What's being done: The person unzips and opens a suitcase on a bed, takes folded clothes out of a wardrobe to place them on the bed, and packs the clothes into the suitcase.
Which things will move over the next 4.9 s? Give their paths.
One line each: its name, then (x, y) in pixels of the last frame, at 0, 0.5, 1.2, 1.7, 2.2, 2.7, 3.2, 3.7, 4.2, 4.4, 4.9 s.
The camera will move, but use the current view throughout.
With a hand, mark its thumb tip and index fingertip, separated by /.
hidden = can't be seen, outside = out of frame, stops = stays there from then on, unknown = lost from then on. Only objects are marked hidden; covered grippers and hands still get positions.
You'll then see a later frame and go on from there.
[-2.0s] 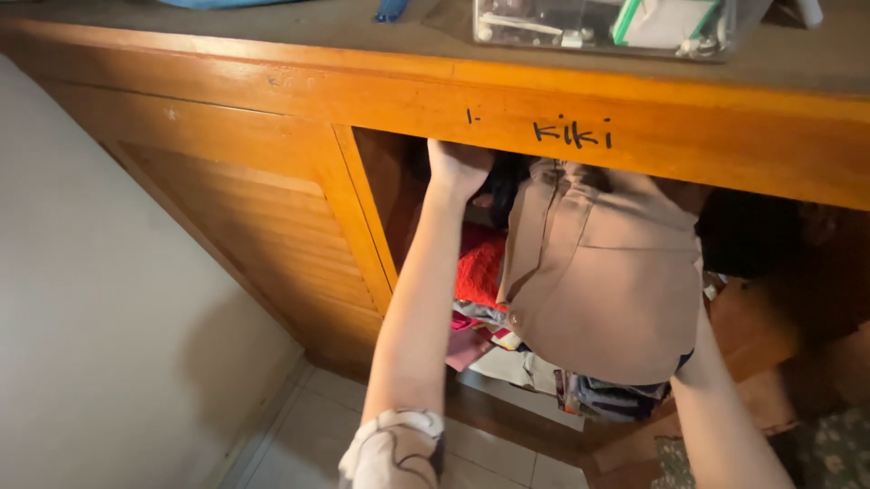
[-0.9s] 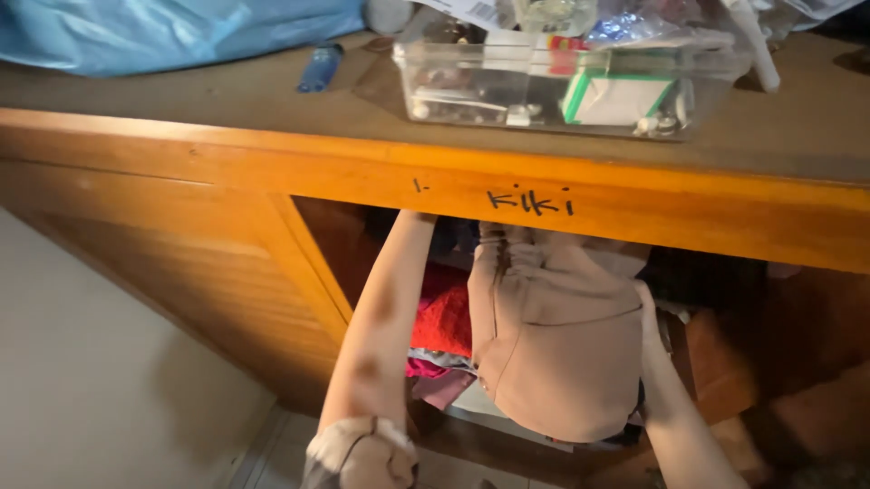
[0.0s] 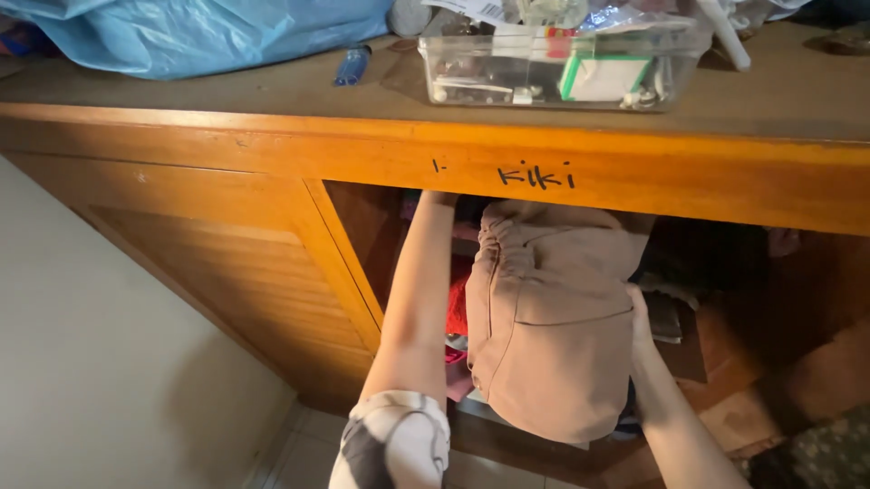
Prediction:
folded tan and dark trousers stack: (555, 319) (521, 377) outside outside outside outside outside stops
left hand: (476, 138)/(466, 122) (377, 297)/(392, 286) outside outside unknown
right hand: (625, 284)/(599, 283) (567, 346)/(546, 345) outside outside outside outside outside outside outside outside outside

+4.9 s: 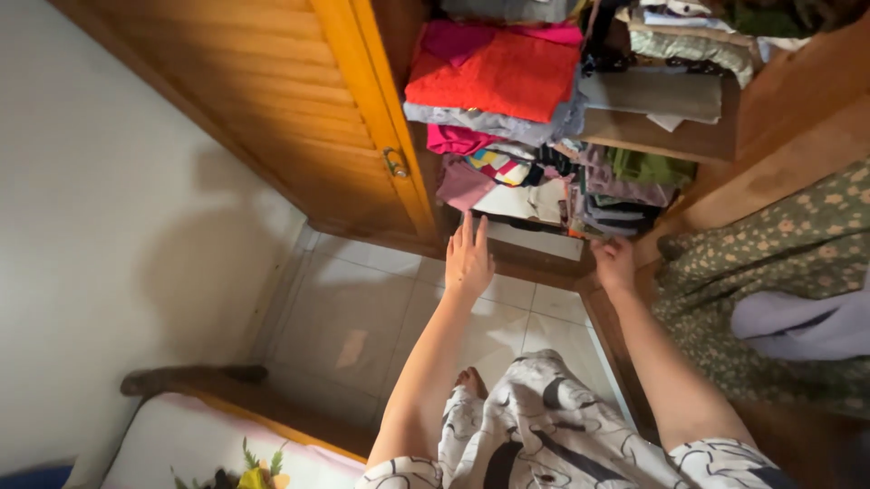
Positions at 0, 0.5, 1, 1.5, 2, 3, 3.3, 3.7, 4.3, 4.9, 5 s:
folded green cloth: (650, 168) (650, 168) (674, 168) (672, 167) (677, 158) (530, 220) (497, 204) (492, 198) (342, 377) outside outside
folded lilac cloth: (614, 183) (614, 183) (640, 180) (636, 180) (639, 174) (543, 277) (513, 272) (437, 274) (385, 391) outside outside
left hand: (488, 258)/(482, 219) (568, 209)/(562, 167) (592, 222)/(583, 184) (589, 221)/(580, 186) (588, 224)/(578, 188) (491, 222)/(516, 211) (473, 232)/(492, 208) (433, 310)/(400, 280) (319, 446)/(318, 393) outside outside
right hand: (593, 242)/(613, 234) (671, 173)/(663, 177) (712, 151)/(692, 158) (706, 143)/(688, 147) (719, 135)/(701, 139) (561, 218)/(579, 170) (509, 263)/(503, 207) (529, 176)/(493, 177) (382, 429)/(337, 402) outside outside

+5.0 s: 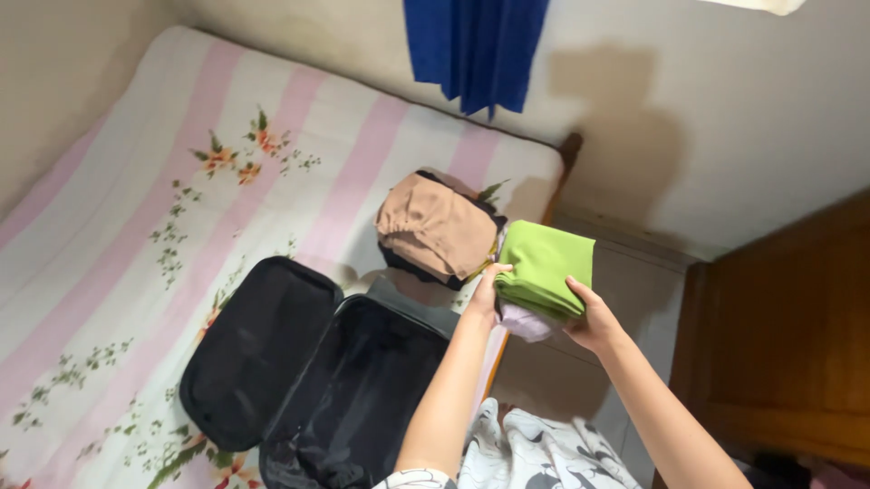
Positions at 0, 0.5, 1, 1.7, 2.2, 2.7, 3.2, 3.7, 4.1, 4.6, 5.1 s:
folded green cloth: (545, 269) (494, 208) (495, 123) (472, 138) stops
folded lilac cloth: (525, 321) (480, 253) (477, 165) hidden hidden hidden hidden hidden hidden hidden hidden
left hand: (508, 267)/(521, 269) (456, 226)/(456, 217) (443, 166)/(438, 161) (492, 157)/(490, 155) (624, 215)/(626, 210) (750, 293)/(754, 289) outside outside outside outside outside
right hand: (570, 278)/(554, 277) (514, 206)/(506, 201) (510, 128)/(514, 130) (560, 173)/(573, 167) (657, 258)/(685, 240) (790, 379)/(840, 380) outside outside outside outside unknown

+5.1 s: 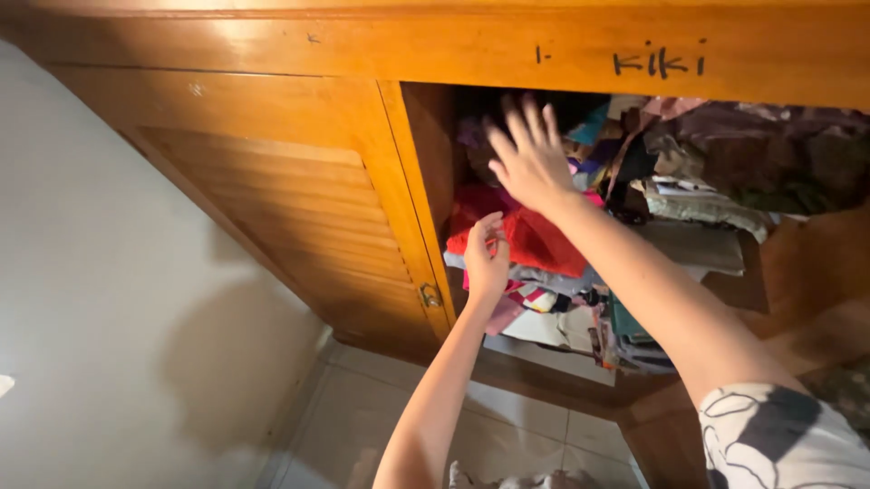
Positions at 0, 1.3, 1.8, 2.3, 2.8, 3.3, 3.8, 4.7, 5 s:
dark navy garment: (514, 111) (504, 279) (467, 389) (391, 487) outside outside outside outside outside
left hand: (500, 241)/(498, 216) (454, 256)/(497, 248) (374, 408)/(410, 413) outside outside outside outside outside (404, 427)/(379, 377)
right hand: (495, 168)/(494, 120) (599, 270)/(589, 264) (496, 371)/(487, 339) (368, 447)/(359, 416) outside outside outside outside/(271, 488) (414, 406)/(402, 374)

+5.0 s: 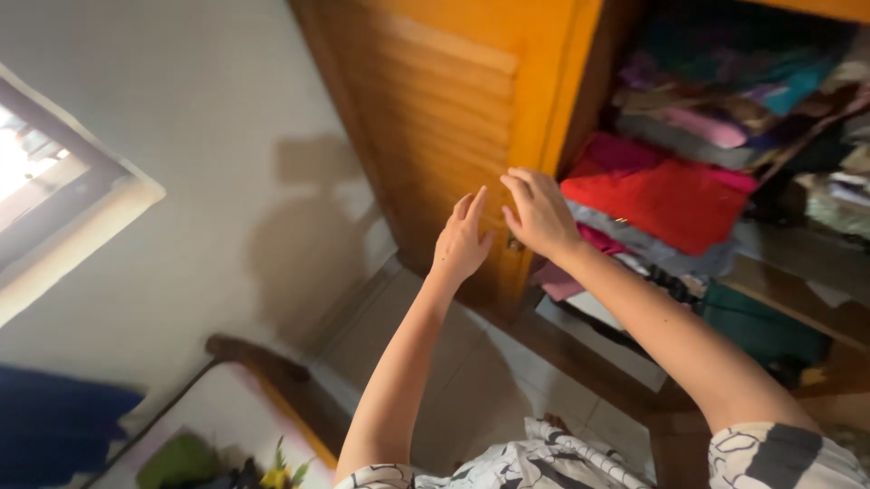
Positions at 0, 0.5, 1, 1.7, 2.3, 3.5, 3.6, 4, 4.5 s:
turquoise floral cloth: (734, 61) (734, 61) (697, 26) (738, 32) (779, 38) (802, 35) (778, 10) (664, 30) (593, 92)
folded cream cloth: hidden hidden hidden outside outside outside (718, 10) (653, 88) (713, 34)
left hand: (489, 235)/(481, 187) (612, 133)/(610, 84) (650, 112)/(646, 67) (657, 104)/(648, 64) (659, 104)/(650, 67) (713, 69)/(718, 18) (701, 64)/(687, 37) (666, 33)/(662, 22) (587, 95)/(589, 87)
right hand: (507, 208)/(506, 176) (672, 70)/outside (738, 5)/outside outside outside outside (791, 2)/outside (721, 69)/(732, 20) (618, 117)/(615, 74)

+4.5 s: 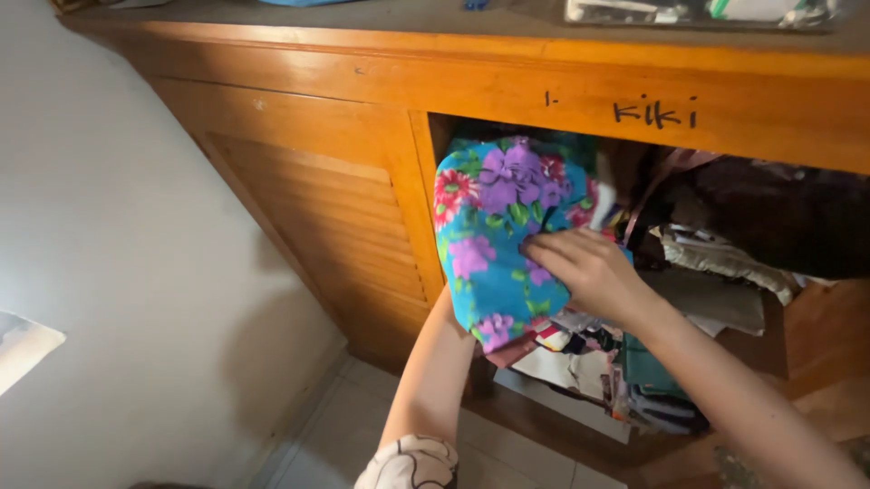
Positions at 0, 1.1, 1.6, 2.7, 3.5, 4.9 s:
turquoise floral cloth: (517, 238) outside outside outside outside outside
folded cream cloth: (602, 204) outside outside outside outside outside
left hand: (512, 237)/(513, 227) outside outside outside outside outside
right hand: (542, 280)/(532, 248) outside outside outside outside outside

